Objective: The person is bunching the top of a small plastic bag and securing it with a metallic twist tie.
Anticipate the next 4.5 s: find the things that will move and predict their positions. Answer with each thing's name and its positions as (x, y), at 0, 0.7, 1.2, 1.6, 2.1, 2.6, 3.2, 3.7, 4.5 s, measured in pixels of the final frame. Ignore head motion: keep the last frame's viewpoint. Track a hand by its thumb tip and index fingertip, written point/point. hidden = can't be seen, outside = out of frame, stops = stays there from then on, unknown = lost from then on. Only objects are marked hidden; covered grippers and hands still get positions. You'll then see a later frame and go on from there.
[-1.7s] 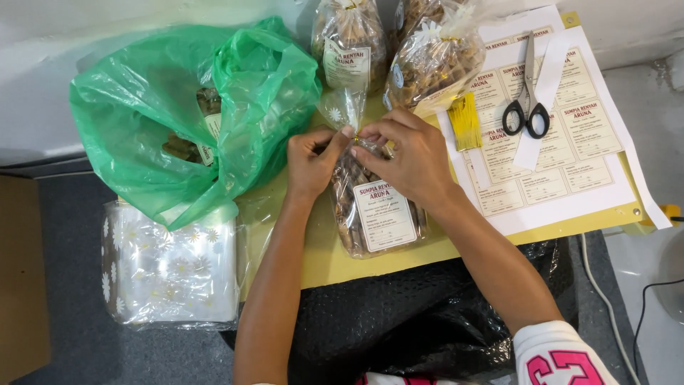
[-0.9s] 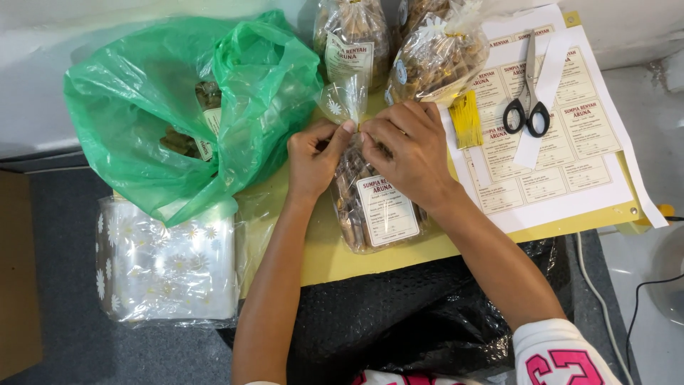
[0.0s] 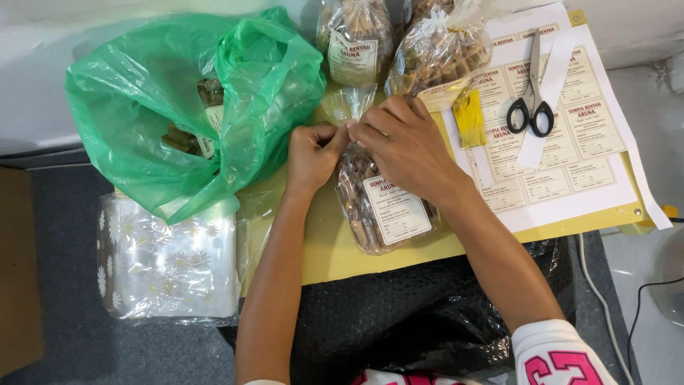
gold metallic twist tie: (351, 128) (360, 126) (366, 131) (368, 128) (366, 128) (366, 122) (365, 128) (370, 136) (363, 130)
left hand: (348, 129)/(346, 152) (356, 126)/(354, 124) (358, 135)/(354, 133) (367, 127)/(368, 122) (353, 120)/(355, 126) (359, 122)/(356, 122) (361, 132)/(354, 119) (363, 134)/(354, 129) (364, 131)/(352, 127)
right hand: (360, 134)/(361, 137) (372, 122)/(368, 126) (373, 122)/(376, 124) (379, 131)/(380, 124) (381, 130)/(379, 124) (379, 121)/(376, 120) (372, 125)/(374, 122) (374, 141)/(381, 136) (372, 127)/(378, 125)

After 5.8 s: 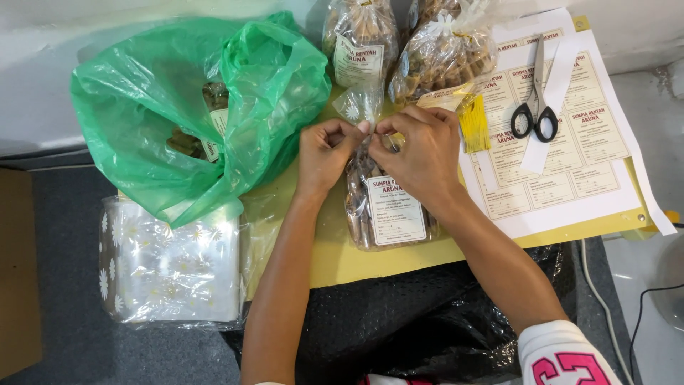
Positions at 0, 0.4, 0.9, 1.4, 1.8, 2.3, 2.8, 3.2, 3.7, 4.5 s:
gold metallic twist tie: (371, 132) (376, 129) (375, 132) (379, 137) stops
left hand: (368, 123)/(362, 133) (376, 125)/(372, 137) (366, 133)/(370, 131) (377, 138)/(375, 134) (377, 133)/(375, 135) (378, 134)/(376, 137) (378, 138)/(376, 139) (383, 144)/(376, 143) (385, 143)/(377, 141) (376, 138)/(372, 140)
right hand: (373, 135)/(380, 135) (383, 125)/(386, 130) (387, 128)/(387, 130) (381, 138)/(389, 135) (388, 136)/(392, 143) (382, 144)/(391, 139) (392, 132)/(391, 132) (385, 154)/(395, 144) (401, 131)/(396, 131) (389, 138)/(383, 139)

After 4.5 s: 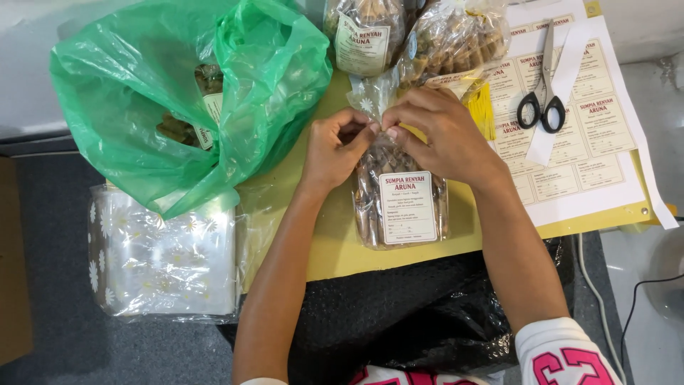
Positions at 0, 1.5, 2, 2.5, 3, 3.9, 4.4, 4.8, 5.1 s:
clear labelled bag of snack rolls: (399, 188) (399, 187) (401, 186) (405, 181) (404, 180) (377, 122) (384, 122) (381, 129) (388, 138)
gold metallic twist tie: (382, 128) (382, 124) (380, 126) (385, 124) (389, 125) (372, 122) (379, 105) (374, 83) (370, 73)
left hand: (377, 127)/(374, 129) (377, 126)/(375, 122) (370, 108)/(353, 117) (372, 126)/(361, 136) (380, 132)/(370, 134) (381, 151)/(337, 65) (369, 142)/(363, 92) (344, 113)/(361, 114) (351, 113)/(369, 110)
right hand: (391, 127)/(385, 128) (394, 120)/(391, 118) (393, 123)/(401, 128) (401, 125)/(418, 137) (409, 117)/(413, 130) (398, 165)/(399, 80) (447, 122)/(398, 84) (412, 140)/(393, 99) (416, 124)/(405, 123)

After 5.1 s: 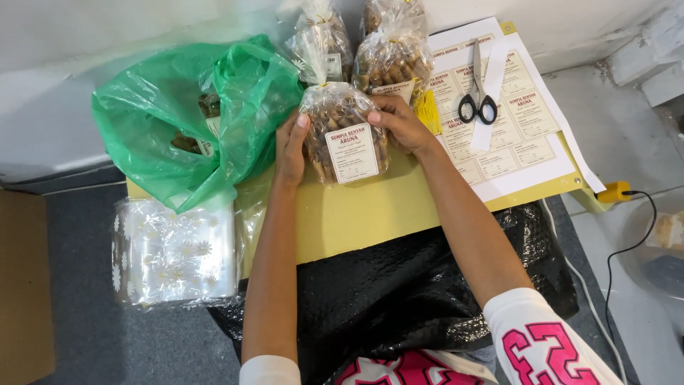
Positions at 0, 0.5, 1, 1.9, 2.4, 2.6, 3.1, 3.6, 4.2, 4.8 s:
clear labelled bag of snack rolls: (343, 133) (339, 132) (340, 133) (335, 150) (343, 145) (342, 146) (342, 155) (344, 148) (344, 143) (341, 140)
gold metallic twist tie: (323, 86) (319, 83) (319, 84) (326, 110) (335, 108) (333, 110) (336, 120) (336, 107) (334, 103) (329, 100)
left hand: (311, 114)/(326, 112) (307, 110)/(317, 89) (306, 114)/(316, 95) (312, 134)/(313, 112) (323, 133)/(319, 112) (320, 135)/(316, 115) (319, 139)/(319, 118) (323, 131)/(320, 117) (323, 130)/(319, 114) (324, 126)/(303, 93)
right hand: (362, 120)/(357, 122) (364, 116)/(361, 117) (355, 126)/(357, 123) (360, 118)/(359, 107) (367, 98)/(367, 101) (362, 101)/(363, 102) (362, 114)/(363, 111) (366, 100)/(369, 103) (368, 95)/(369, 102) (359, 110)/(363, 105)

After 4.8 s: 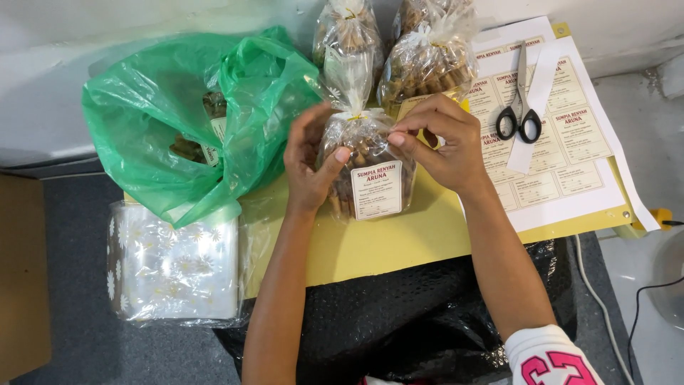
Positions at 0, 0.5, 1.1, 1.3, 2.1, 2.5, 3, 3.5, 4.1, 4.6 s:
clear labelled bag of snack rolls: (367, 165) (364, 162) (355, 161) (357, 147) (326, 111) (339, 104) (347, 101) (354, 99) stops
gold metallic twist tie: (356, 117) (352, 112) (344, 112) (343, 99) (301, 78) (331, 76) (339, 87) (345, 81) stops
clear labelled bag of snack rolls: (427, 71) (427, 71) (427, 71) (427, 71) (427, 71) (432, 73) (442, 70) stops
left hand: (348, 148)/(325, 106) (336, 136)/(332, 134) (327, 139)/(317, 129) (338, 148)/(307, 104) (332, 144)/(285, 99) (342, 136)/(296, 88) (347, 131)/(298, 106) (351, 122)/(306, 98) (343, 123)/(301, 95) (359, 130)/(314, 116)
right hand: (391, 130)/(396, 125) (394, 122)/(397, 124) (385, 179)/(387, 91) (384, 161)/(386, 96) (469, 75)/(498, 61) (461, 70)/(479, 40) (474, 64)/(497, 34) (479, 60)/(491, 33) (478, 61)/(499, 32) (500, 68)/(497, 38)

